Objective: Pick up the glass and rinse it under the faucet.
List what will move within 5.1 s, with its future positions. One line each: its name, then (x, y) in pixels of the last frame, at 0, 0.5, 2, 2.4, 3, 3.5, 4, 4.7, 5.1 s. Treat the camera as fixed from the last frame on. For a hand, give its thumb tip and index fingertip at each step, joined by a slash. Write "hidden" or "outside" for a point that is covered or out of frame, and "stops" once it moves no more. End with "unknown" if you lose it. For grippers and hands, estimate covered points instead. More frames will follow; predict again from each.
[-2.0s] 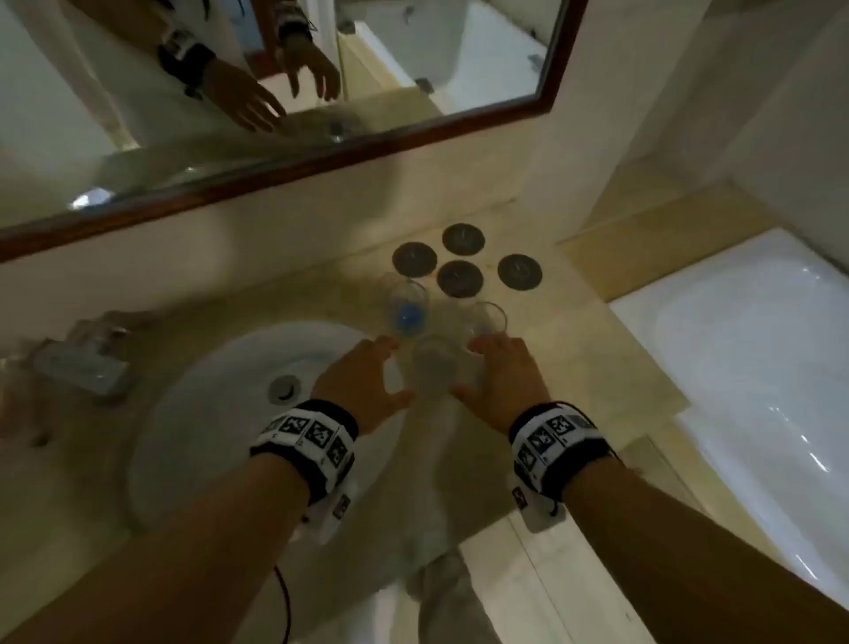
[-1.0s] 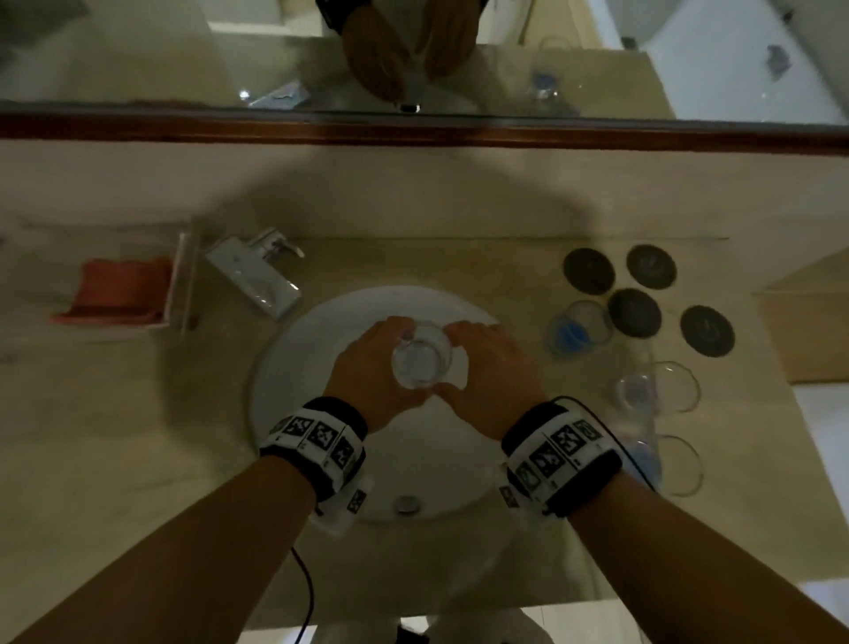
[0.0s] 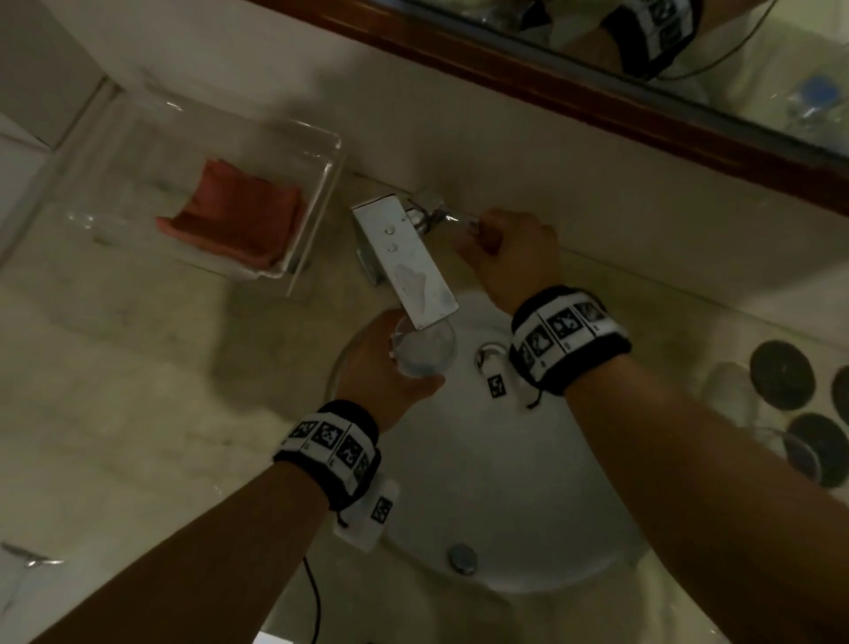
clear drinking glass: (423, 347) (431, 349) (430, 358) (427, 353) (433, 388) (476, 410) (674, 522) (736, 551) (726, 545)
clear drinking glass: (779, 454) (779, 454) (779, 454) (779, 454) (779, 454) (779, 454) (779, 454) (746, 454) (595, 385)
left hand: (439, 379)/(418, 325) (450, 376)/(422, 330) (436, 389)/(420, 340) (428, 376)/(425, 331) (436, 356)/(431, 378) (492, 440)/(475, 383) (659, 562)/(677, 479) (712, 577)/(717, 494) (601, 444)/(569, 352)
right hand: (459, 239)/(468, 247) (427, 384)/(439, 319) (436, 394)/(437, 342) (436, 390)/(438, 334) (434, 359)/(441, 377) (493, 429)/(492, 396) (723, 555)/(755, 516) (738, 477)/(777, 436) (577, 420)/(604, 350)

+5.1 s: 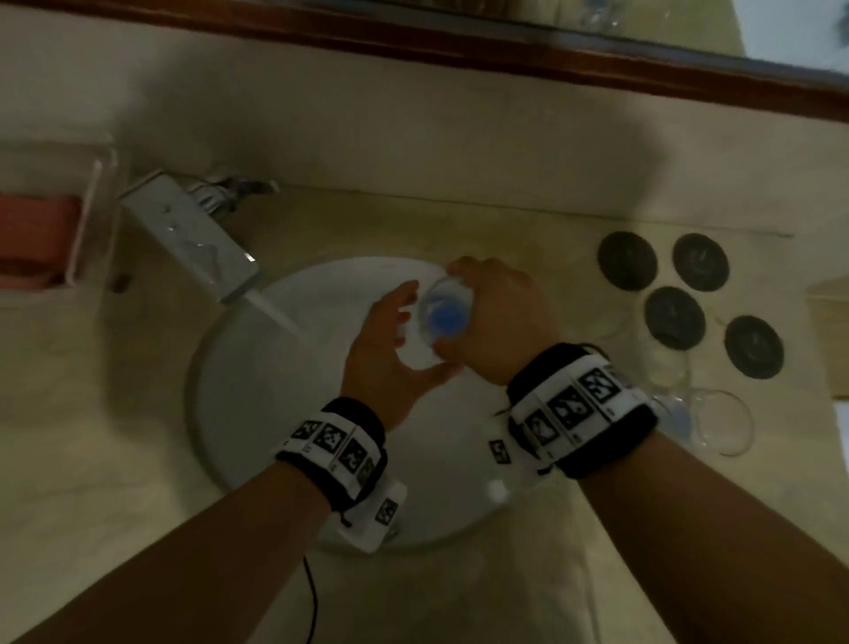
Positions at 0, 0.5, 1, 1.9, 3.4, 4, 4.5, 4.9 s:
clear drinking glass: (446, 311) (306, 318) (292, 321) (299, 340) (297, 324) (303, 357) (290, 333) (288, 323)
left hand: (464, 365)/(417, 288) (318, 330)/(294, 302) (300, 349)/(270, 303) (279, 323)/(286, 330) (301, 363)/(275, 302) (290, 320)/(305, 341) (301, 343)/(283, 317) (311, 353)/(284, 308)
right hand: (432, 348)/(446, 275) (312, 355)/(319, 292) (290, 355)/(306, 295) (273, 320)/(308, 343) (308, 363)/(312, 304) (287, 321)/(314, 351) (316, 336)/(306, 300) (320, 340)/(307, 303)

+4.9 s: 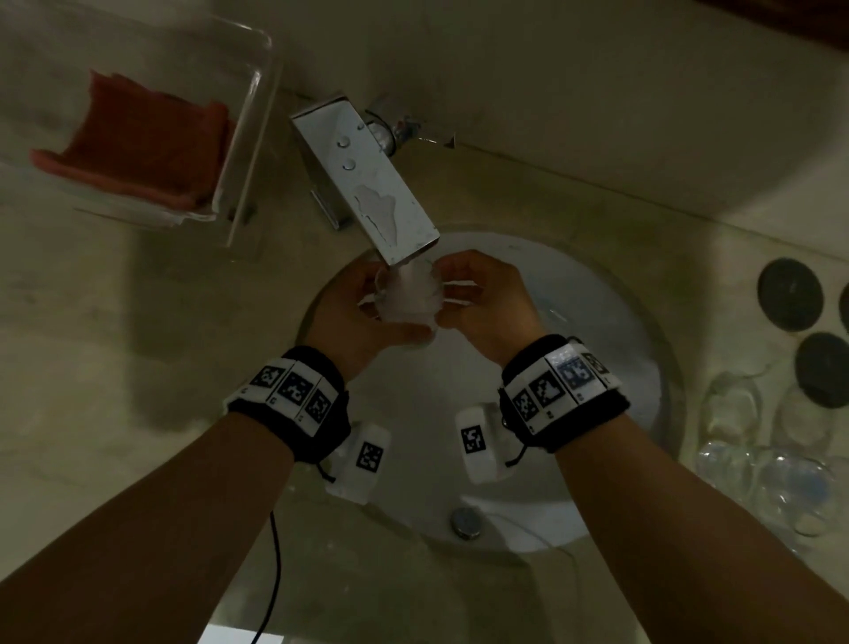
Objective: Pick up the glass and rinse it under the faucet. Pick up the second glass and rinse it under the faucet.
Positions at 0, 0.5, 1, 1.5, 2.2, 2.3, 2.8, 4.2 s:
clear drinking glass: (409, 293) (404, 350) (444, 368) (722, 350) (766, 391) (758, 400) stops
clear drinking glass: (794, 573) (794, 573) (794, 573) (794, 573) (756, 556) (762, 559) (815, 441) (407, 298)
left hand: (430, 332)/(405, 276) (416, 298)/(413, 331) (461, 332)/(448, 337) (734, 410)/(737, 335) (740, 432)/(809, 357) (753, 429)/(828, 351) (788, 505)/outside (429, 341)/(401, 272)
right hand: (440, 319)/(434, 276) (433, 209)/(459, 134) (450, 263)/(464, 196) (837, 497)/outside (775, 568)/outside (794, 570)/outside outside (406, 342)/(421, 267)

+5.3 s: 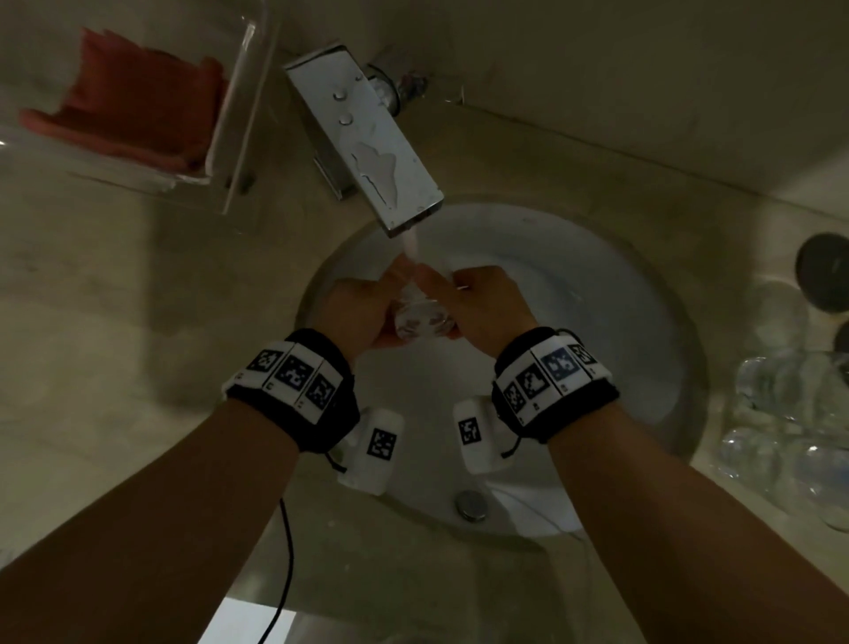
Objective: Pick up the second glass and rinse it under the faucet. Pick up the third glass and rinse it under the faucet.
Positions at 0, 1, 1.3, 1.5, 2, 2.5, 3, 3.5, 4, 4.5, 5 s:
clear drinking glass: (422, 311) (421, 271) (425, 270) (426, 272) (424, 328) (413, 285) (437, 344) (580, 419) (802, 590) (787, 577) (791, 577)
clear drinking glass: (825, 475) (825, 475) (825, 475) (825, 475) (825, 475) (825, 475) (825, 475) (825, 475) (825, 475) (825, 475) outside
left hand: (405, 257)/(415, 300) (437, 314)/(418, 245) (436, 319)/(418, 242) (434, 318)/(419, 244) (426, 269)/(433, 313) (438, 297)/(413, 264) (445, 286)/(435, 321) (591, 382)/(576, 360) (757, 628)/(798, 531) (741, 615)/(778, 506) (809, 523)/(800, 463)
right hand: (411, 266)/(431, 308) (430, 314)/(436, 250) (429, 317)/(440, 249) (431, 320)/(442, 252) (428, 277)/(436, 333) (442, 181)/(484, 86) (455, 223)/(471, 197) (594, 380)/(608, 355) (786, 639)/(840, 568) outside outside

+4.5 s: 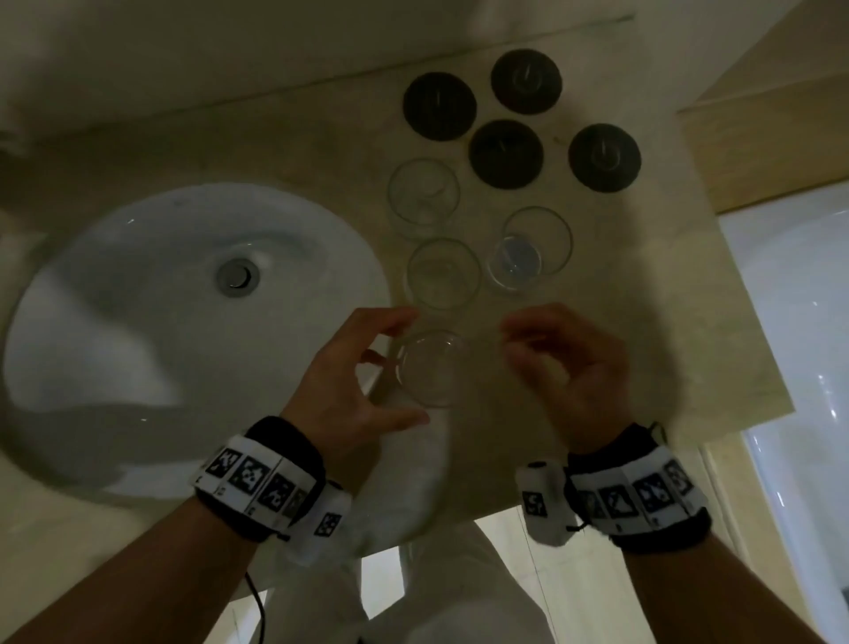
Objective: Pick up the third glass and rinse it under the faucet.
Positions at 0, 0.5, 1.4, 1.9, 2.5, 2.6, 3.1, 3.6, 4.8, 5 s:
clear drinking glass: (529, 248) (532, 246) (62, 296) (111, 312) (108, 289) (116, 290) (123, 289) (166, 335) (117, 288) (114, 288)
left hand: (431, 420)/(414, 315) (351, 315)/(345, 272) outside (76, 349)/(24, 319) (58, 315)/(29, 280) (82, 318)/(40, 276) (79, 315)/(64, 288) (48, 295)/(119, 344) (95, 321)/(34, 268) (93, 318)/(32, 265)
right hand: (503, 344)/(508, 322) (491, 265)/(547, 206) outside outside (77, 268)/(47, 238) (80, 312)/(50, 267) (75, 331)/(73, 255) (61, 299)/(150, 330) (89, 325)/(84, 271) (87, 325)/(73, 269)

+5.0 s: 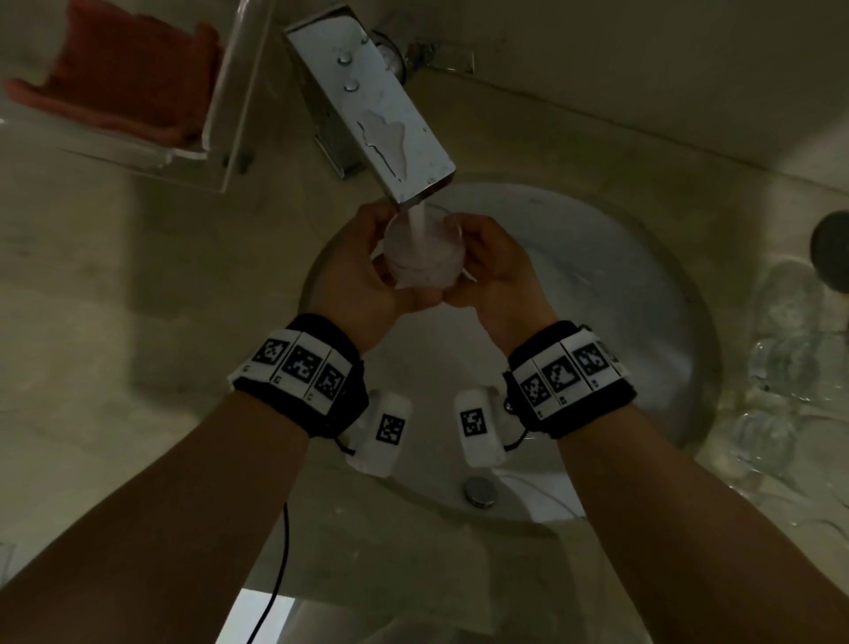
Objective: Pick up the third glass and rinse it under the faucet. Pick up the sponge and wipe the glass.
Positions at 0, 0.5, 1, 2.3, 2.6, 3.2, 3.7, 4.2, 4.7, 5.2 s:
clear drinking glass: (423, 246) (427, 306) (425, 275) (713, 500) (730, 624) outside hidden hidden hidden hidden
left hand: (445, 292)/(411, 206) (427, 246)/(417, 293) (422, 219)/(422, 252) (689, 588)/(706, 449) outside/(733, 559) outside/(747, 607) (640, 560)/(637, 460) (16, 88)/(4, 40) (97, 136)/(116, 108) (127, 124)/(48, 91)
right hand: (441, 299)/(443, 230) (432, 262)/(437, 302) (461, 132)/(498, 48) (653, 547)/(744, 433) (665, 643)/(765, 584) outside/(756, 625) (619, 643)/(704, 560) (46, 103)/(77, 79) (133, 110)/(145, 129) (24, 41)/(75, 91)

